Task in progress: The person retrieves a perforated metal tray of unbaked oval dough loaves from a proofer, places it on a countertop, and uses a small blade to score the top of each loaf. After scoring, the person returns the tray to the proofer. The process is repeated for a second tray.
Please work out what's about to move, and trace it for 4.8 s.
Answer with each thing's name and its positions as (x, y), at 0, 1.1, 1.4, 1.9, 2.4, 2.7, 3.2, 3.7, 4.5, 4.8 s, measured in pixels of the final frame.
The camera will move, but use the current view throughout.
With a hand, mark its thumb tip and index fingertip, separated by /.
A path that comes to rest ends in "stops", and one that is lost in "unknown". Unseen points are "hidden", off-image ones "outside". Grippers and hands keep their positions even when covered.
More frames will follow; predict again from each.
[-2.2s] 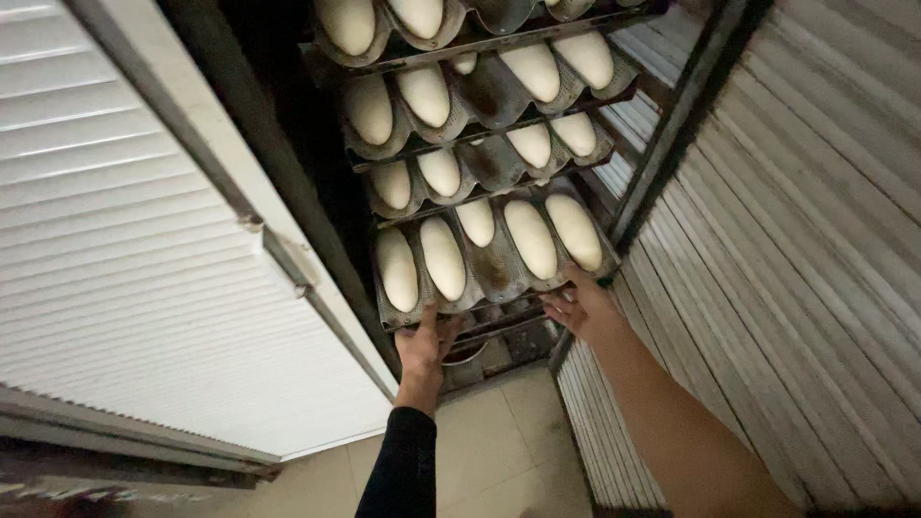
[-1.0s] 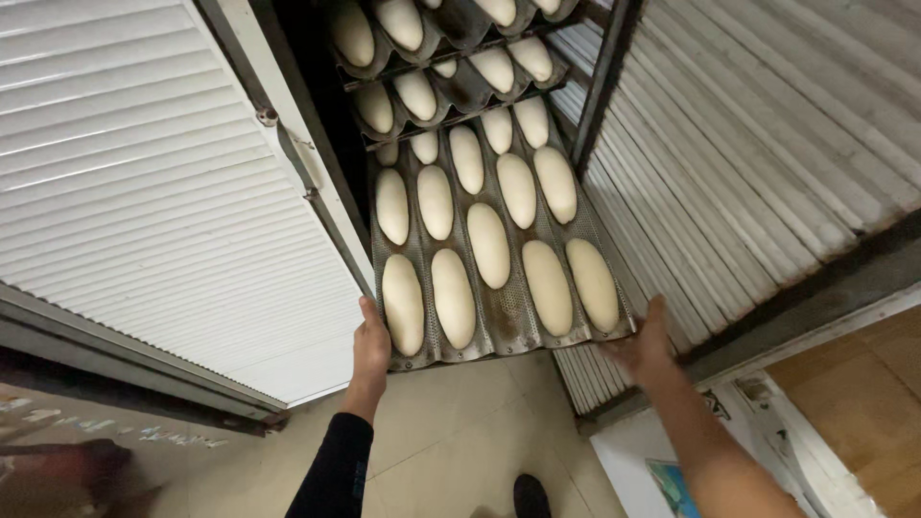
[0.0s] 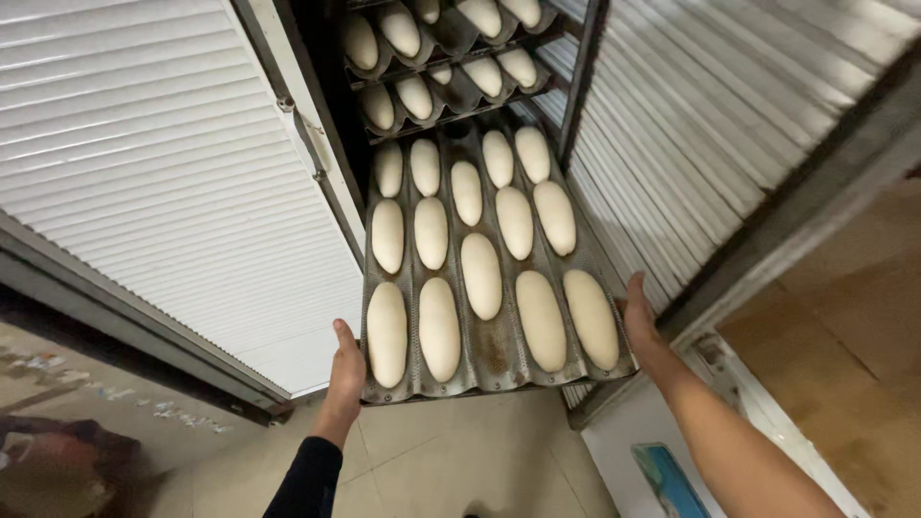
perforated metal tray of dough loaves: (478, 252) outside outside outside outside outside outside outside outside outside
left hand: (339, 324)/(366, 349) outside outside outside outside outside outside outside outside outside
right hand: (639, 271)/(595, 295) (554, 450)/(502, 475) (365, 484)/outside outside outside outside outside outside outside outside

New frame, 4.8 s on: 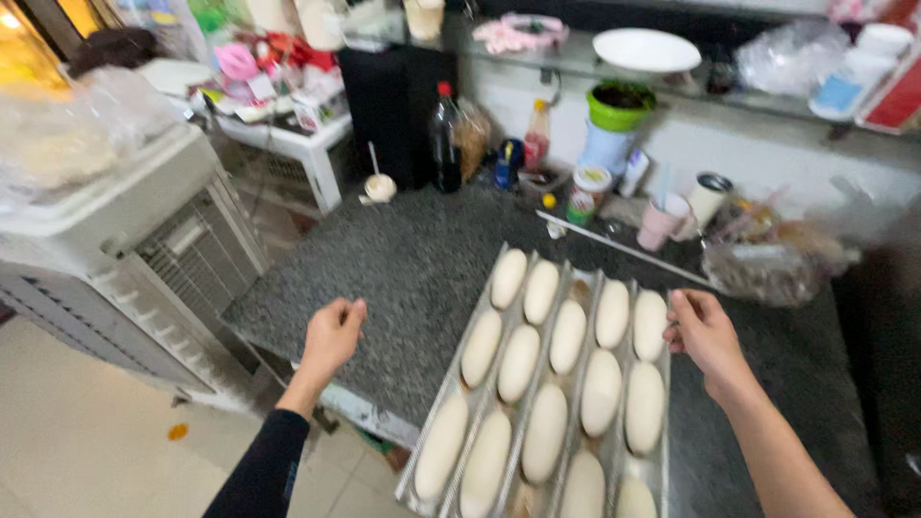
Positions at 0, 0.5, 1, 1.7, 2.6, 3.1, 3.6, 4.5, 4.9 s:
small paper cup: (424, 17) (424, 17) (437, 5) (379, 244) (360, 347) (343, 288) stops
small razor blade: hidden hidden hidden hidden hidden hidden hidden (343, 289) (466, 310)
left hand: (361, 303)/(359, 321) (369, 44)/(367, 35) outside (330, 239)/(334, 230) (337, 331)/(342, 328) (324, 334)/(326, 330) (331, 338)/(326, 328) (326, 288)/(331, 291) (449, 311)/(451, 314)
right hand: (677, 295)/(672, 297) (484, 124)/(482, 126) (478, 129)/(479, 136) (428, 230)/(425, 236) (412, 317)/(410, 329) (371, 336)/(376, 337) (377, 337)/(381, 346) (387, 294)/(381, 304) (468, 320)/(465, 316)

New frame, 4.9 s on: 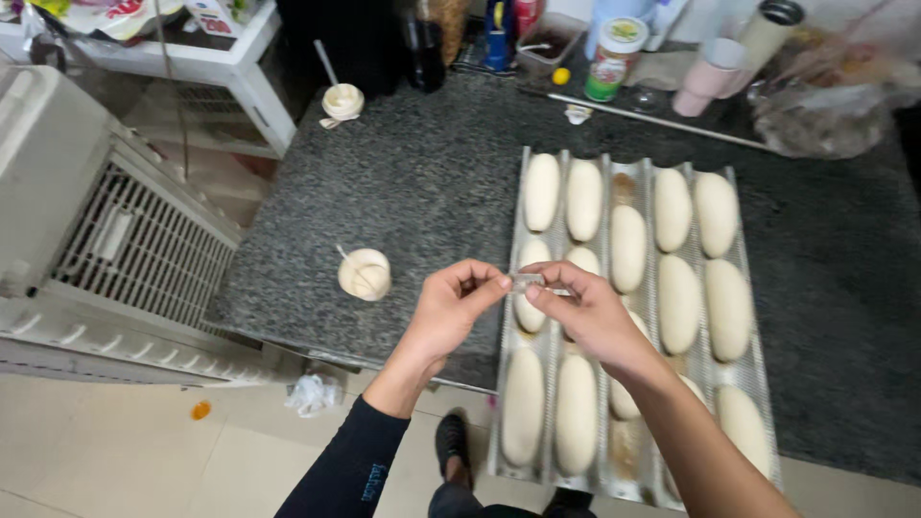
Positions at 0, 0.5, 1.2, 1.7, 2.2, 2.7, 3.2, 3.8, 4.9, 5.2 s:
small razor blade: (524, 279) (633, 273) (566, 216) (507, 189) (499, 111) (484, 99) (489, 114) hidden hidden hidden
left hand: (505, 285)/(506, 286) (623, 307)/(629, 279) (558, 233)/(555, 238) (524, 173)/(522, 177) (496, 115)/(489, 123) (498, 109)/(491, 110) (496, 126)/(493, 128) (519, 124)/(512, 129) (536, 164)/(530, 167) (549, 144)/(541, 146)
right hand: (531, 293)/(522, 285) (634, 279)/(623, 278) (579, 220)/(574, 221) (577, 169)/(570, 177) (585, 124)/(577, 137) (582, 116)/(574, 130) (582, 115)/(574, 130) (585, 117)/(576, 131) (608, 121)/(600, 132) (614, 126)/(604, 139)

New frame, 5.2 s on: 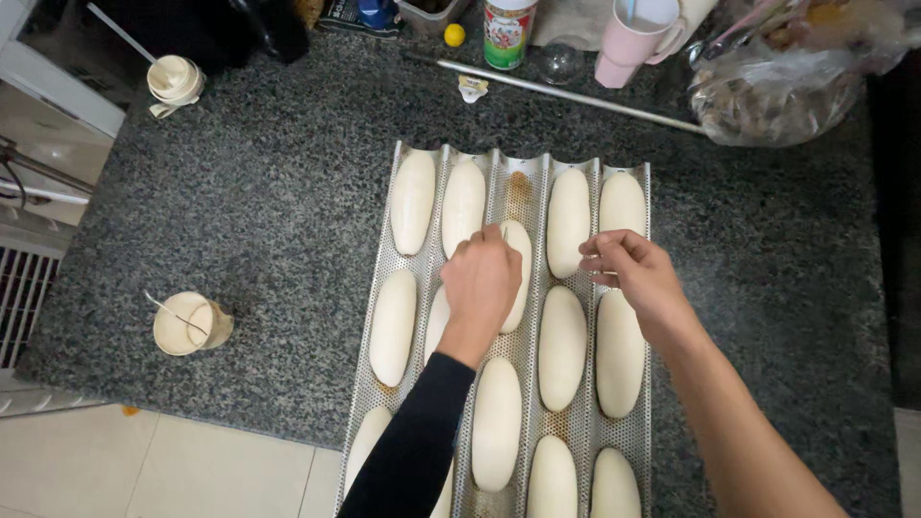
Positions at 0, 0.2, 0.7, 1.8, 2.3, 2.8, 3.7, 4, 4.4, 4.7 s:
small razor blade: hidden (494, 221) hidden hidden hidden (616, 156) (614, 262) (476, 304) (360, 342) (361, 296)
left hand: (504, 247)/(495, 246) (513, 238)/(504, 239) (513, 329)/(506, 330) (582, 159)/(575, 163) (576, 268)/(566, 270) (627, 180)/(615, 180) (610, 281)/(597, 285) (469, 318)/(458, 326) (361, 354)/(352, 362) (365, 309)/(356, 316)
right hand: (603, 238)/(587, 249) (610, 248)/(594, 258) (646, 237)/(634, 239) (643, 262)/(646, 231) (644, 263)/(647, 230) (630, 266)/(634, 235) (624, 268)/(627, 238) (653, 265)/(644, 254) (564, 281)/(548, 273) (500, 300)/(486, 296)

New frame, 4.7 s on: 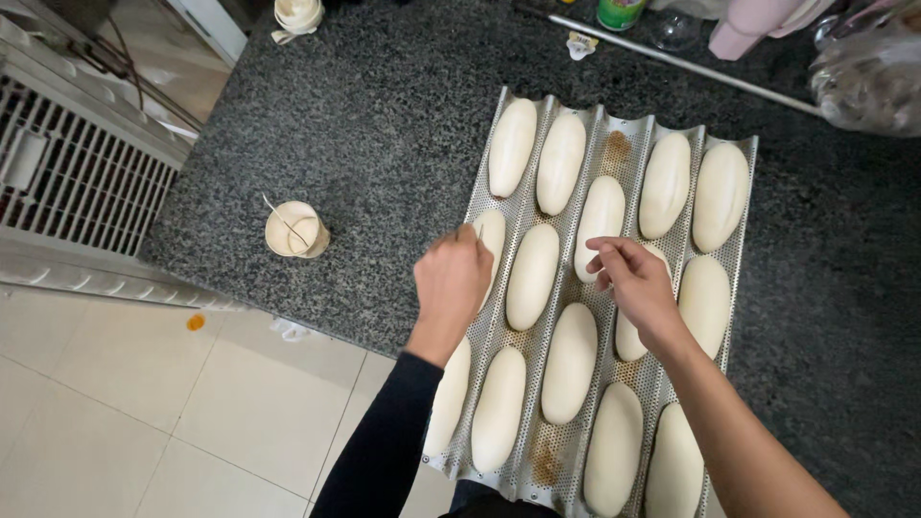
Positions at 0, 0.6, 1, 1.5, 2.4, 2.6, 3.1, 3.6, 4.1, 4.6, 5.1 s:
small razor blade: (476, 230) (483, 270) (488, 297) hidden hidden (539, 322) (569, 321) (599, 320) (629, 319) (577, 339) (524, 360)
left hand: (479, 243)/(469, 248) (485, 229)/(476, 228) (488, 311)/(480, 312) (528, 245)/(521, 242) (520, 331)/(512, 331) (539, 331)/(529, 331) (590, 281)/(580, 280) (587, 300)/(582, 299) (631, 335)/(616, 334) (666, 277)/(657, 277) (635, 392)/(623, 391)
right hand: (604, 249)/(588, 247) (611, 256)/(595, 255) (615, 256)/(597, 254) (628, 269)/(610, 266) (674, 268)/(656, 262) (688, 281)/(683, 269) (661, 319)/(662, 292) (663, 319)/(665, 292) (664, 317)/(663, 290) (663, 318)/(665, 289) (654, 312)/(657, 284)

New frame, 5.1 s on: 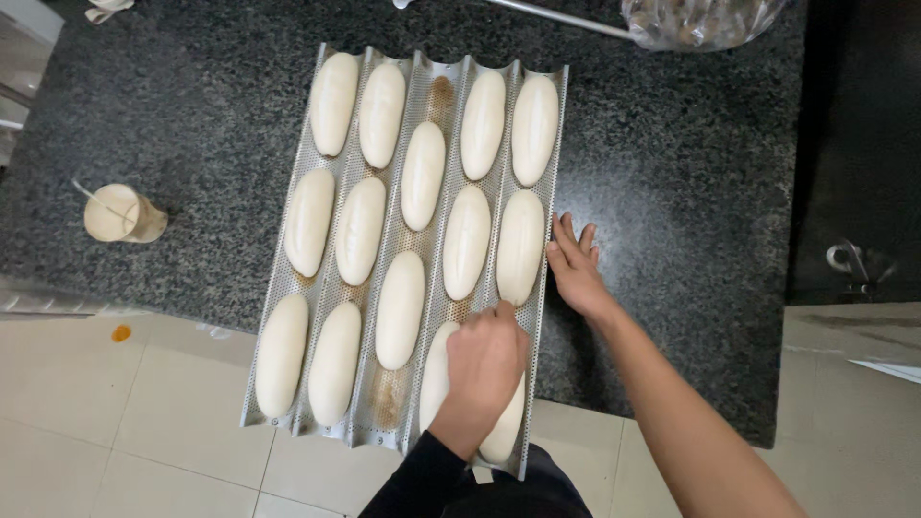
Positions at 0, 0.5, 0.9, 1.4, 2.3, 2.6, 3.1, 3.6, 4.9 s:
small razor blade: (397, 310) (342, 340) (269, 341) hidden hidden hidden hidden hidden (337, 371)
left hand: (517, 323)/(506, 324) (340, 355)/(330, 365) (267, 352)/(259, 361) (293, 307)/(285, 309) (295, 371)/(284, 373) (323, 328)/(313, 328) (326, 339)/(322, 339) (313, 369)/(302, 369) (337, 392)/(329, 393)
right hand: (550, 246)/(554, 218) (567, 226)/(560, 220) (439, 261)/(428, 262) (428, 280)/(420, 281) (411, 281)/(401, 283) (416, 284)/(405, 285) (416, 287)/(404, 288) (417, 286)/(406, 287) (473, 282)/(466, 276)

